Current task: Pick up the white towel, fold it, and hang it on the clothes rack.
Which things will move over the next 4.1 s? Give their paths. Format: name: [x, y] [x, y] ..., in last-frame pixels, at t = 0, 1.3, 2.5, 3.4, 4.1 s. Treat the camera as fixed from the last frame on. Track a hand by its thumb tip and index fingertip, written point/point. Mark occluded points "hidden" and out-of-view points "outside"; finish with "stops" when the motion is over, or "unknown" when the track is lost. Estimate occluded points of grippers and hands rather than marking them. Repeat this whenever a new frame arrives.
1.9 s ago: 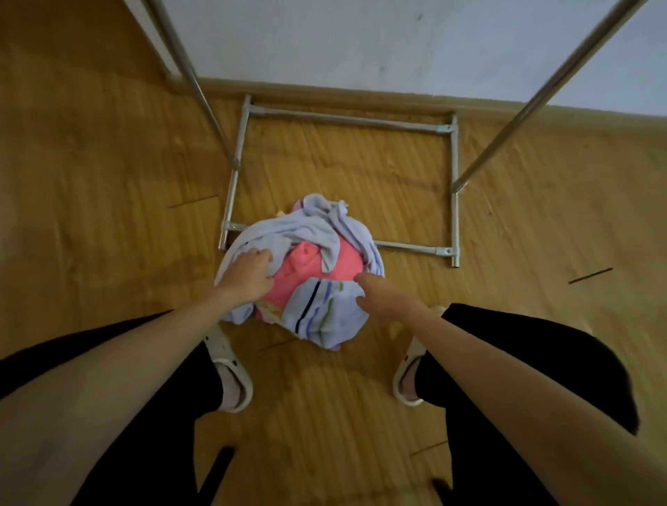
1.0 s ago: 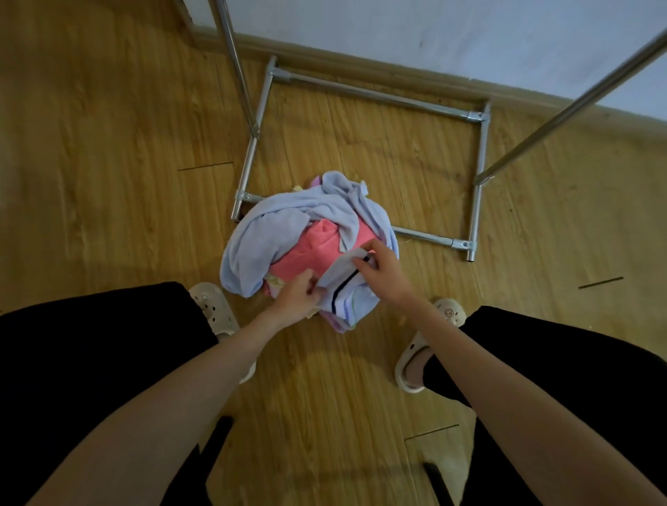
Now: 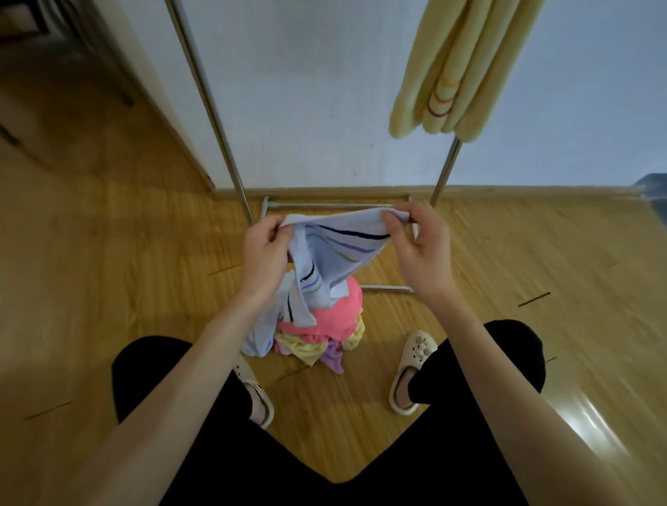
white towel with colored stripes: [325, 250] [316, 276] [357, 269] [358, 272] [333, 267]
left hand: [290, 223]/[297, 237] [297, 204]/[313, 205] [283, 50]/outside [341, 169]/[328, 174] [365, 76]/[347, 91]
right hand: [389, 214]/[390, 227] [332, 309]/[337, 307] [474, 18]/outside [413, 78]/[394, 74] [403, 65]/[389, 53]

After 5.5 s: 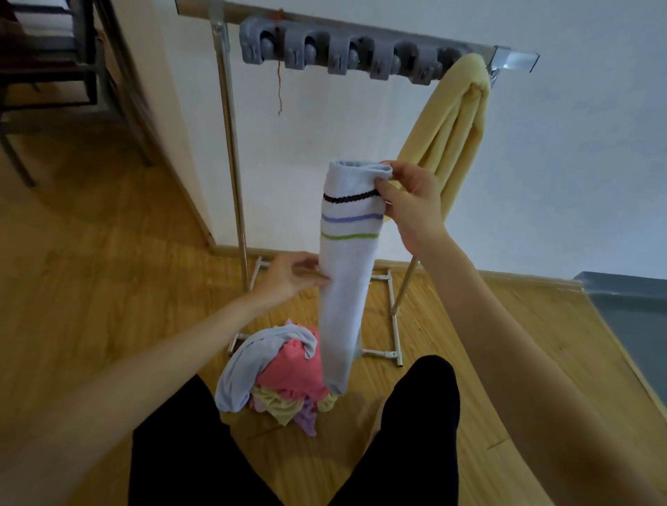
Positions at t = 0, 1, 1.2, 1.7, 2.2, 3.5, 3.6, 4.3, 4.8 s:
white towel with colored stripes: [346, 273] [317, 234] [317, 249] [341, 233] [376, 157] [401, 143] [399, 151] [408, 136] [404, 137]
left hand: [332, 286]/[327, 267] [350, 213]/[330, 216] [354, 222]/[343, 222] [354, 217]/[322, 214] [355, 130]/[365, 136] [391, 99]/[416, 71] [390, 102]/[412, 80] [383, 181]/[373, 170] [345, 186]/[331, 179]
right hand: [378, 182]/[372, 170] [377, 294]/[376, 282] [367, 240]/[354, 232] [378, 218]/[380, 229] [436, 145]/[407, 149] [423, 124]/[437, 81] [420, 128]/[433, 90] [401, 164]/[415, 168] [391, 189]/[396, 185]

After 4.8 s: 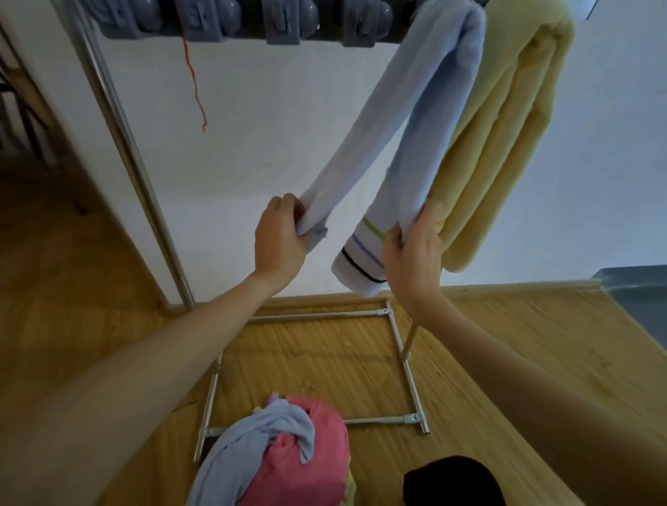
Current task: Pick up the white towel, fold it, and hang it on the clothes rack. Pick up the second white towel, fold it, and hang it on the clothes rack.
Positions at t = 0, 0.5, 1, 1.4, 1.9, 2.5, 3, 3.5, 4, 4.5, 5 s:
white towel with colored stripes: [406, 141] [394, 179] [416, 152] stops
plain white towel: [242, 447] [242, 447] [242, 447] [233, 443] [231, 429] [245, 432] [251, 418] [221, 451] hidden hidden hidden
left hand: [325, 226]/[301, 219] [355, 277]/[350, 262] [267, 399]/[269, 376] [240, 454]/[242, 437] [281, 432]/[281, 408] [286, 434]/[295, 419] [290, 411]/[292, 417] [254, 384]/[249, 394] [133, 309]/[150, 324] [33, 323]/[67, 353] outside
right hand: [402, 225]/[410, 220] [382, 249]/[389, 232] [348, 399]/[343, 370] [309, 463]/[311, 445] [312, 425]/[311, 427] [333, 443]/[329, 427] [307, 435]/[303, 408] [269, 392]/[271, 396] [269, 386]/[271, 394] [381, 426]/[387, 443] [410, 317]/[407, 345]

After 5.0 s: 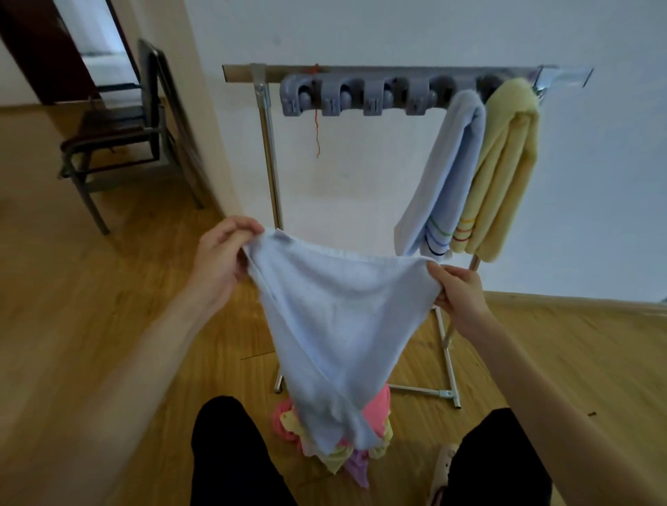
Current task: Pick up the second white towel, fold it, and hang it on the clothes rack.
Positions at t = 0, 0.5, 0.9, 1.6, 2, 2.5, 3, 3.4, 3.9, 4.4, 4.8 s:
plain white towel: [336, 323] [368, 357] [379, 352] [362, 356] [363, 361] [383, 339] [374, 313] [370, 311] [377, 324] [388, 343] [373, 343]
left hand: [250, 231]/[263, 229] [316, 292]/[338, 299] [372, 269]/[382, 274] [385, 269]/[378, 265] [384, 268]/[378, 265] [338, 302]/[342, 285] [331, 203]/[335, 191] [324, 212]/[322, 210] [337, 290]/[371, 285] [377, 309]/[389, 304] [389, 231]/[389, 233]
right hand: [429, 264]/[425, 279] [413, 255]/[427, 265] [404, 261]/[397, 269] [389, 269]/[376, 265] [386, 277]/[372, 267] [429, 259]/[412, 257] [453, 213]/[437, 209] [437, 204]/[422, 201] [428, 206]/[412, 205] [411, 224]/[396, 223] [402, 224]/[389, 213]

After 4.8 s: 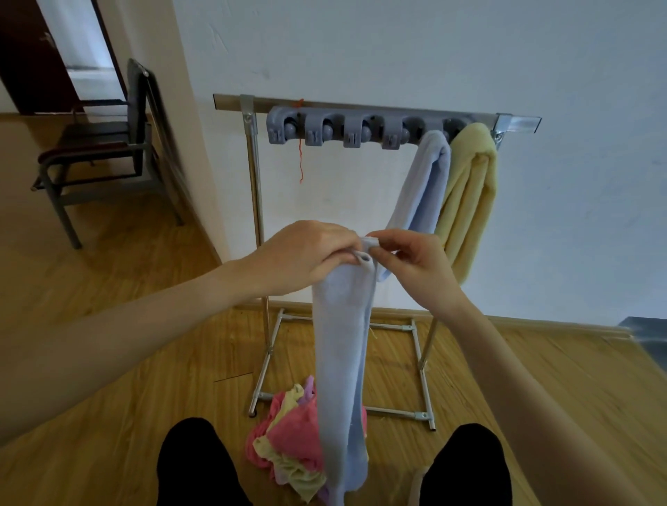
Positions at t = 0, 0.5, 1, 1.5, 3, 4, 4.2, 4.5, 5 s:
plain white towel: [342, 355] [337, 358] [351, 323] [355, 319] [372, 319] [437, 129] [442, 116] [425, 190] [422, 202]
left hand: [361, 254]/[362, 255] [360, 250]/[357, 246] [371, 238]/[364, 203] [348, 375]/[344, 366] [374, 303]/[364, 303] [403, 105]/[424, 105] [409, 107]/[419, 105] [401, 145]/[421, 133] [414, 189]/[414, 158]
right hand: [374, 248]/[363, 238] [372, 257]/[362, 242] [375, 232]/[374, 217] [388, 220]/[387, 212] [420, 305]/[419, 308] [489, 116]/[469, 114] [469, 133]/[467, 117] [456, 157]/[456, 136] [452, 187]/[451, 158]

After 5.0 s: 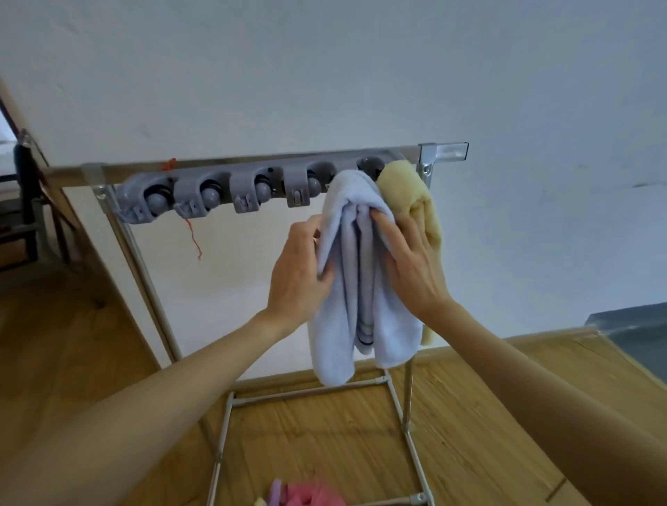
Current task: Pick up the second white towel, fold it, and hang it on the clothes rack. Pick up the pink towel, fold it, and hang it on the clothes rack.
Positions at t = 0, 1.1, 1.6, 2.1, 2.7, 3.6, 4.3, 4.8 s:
white towel with colored stripes: [361, 276] [365, 262] [333, 257] [328, 248] [354, 247] [363, 333] stops
plain white towel: [360, 256] [390, 249] [368, 250] [338, 240] [355, 237] [383, 333] stops
pink towel: [311, 496] [311, 496] [311, 496] [311, 496] [311, 496] [311, 496] outside outside
left hand: [336, 257]/[326, 219] [392, 321]/[348, 303] [312, 314]/[293, 309] [296, 307]/[276, 299] [343, 323]/[325, 312] outside outside outside
right hand: [385, 245]/[374, 210] [429, 283]/[423, 282] [398, 303]/[398, 311] [339, 291]/[340, 300] [368, 307]/[367, 307] outside outside outside

